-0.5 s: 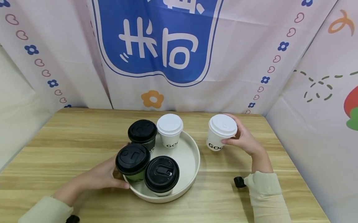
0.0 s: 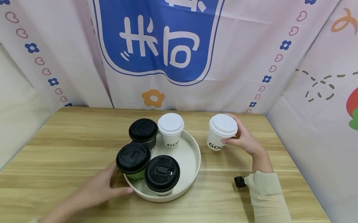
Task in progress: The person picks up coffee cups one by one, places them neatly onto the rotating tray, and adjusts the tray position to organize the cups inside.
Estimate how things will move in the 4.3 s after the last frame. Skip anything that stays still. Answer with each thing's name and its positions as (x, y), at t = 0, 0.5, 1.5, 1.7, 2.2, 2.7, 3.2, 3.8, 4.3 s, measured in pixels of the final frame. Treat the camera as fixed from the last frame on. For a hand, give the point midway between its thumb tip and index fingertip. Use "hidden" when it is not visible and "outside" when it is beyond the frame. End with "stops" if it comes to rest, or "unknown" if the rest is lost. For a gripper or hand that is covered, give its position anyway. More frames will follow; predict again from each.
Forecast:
white coffee cup with white lid: (221, 133) (220, 132) (221, 132) (222, 132) (224, 131) (225, 131) (225, 132) (214, 136) (202, 144)
left hand: (127, 167) (129, 176) (127, 171) (126, 169) (125, 165) stops
right hand: (218, 128) (218, 128) (218, 127) (218, 127) (221, 127) (223, 127) (222, 128) (211, 131) (199, 139)

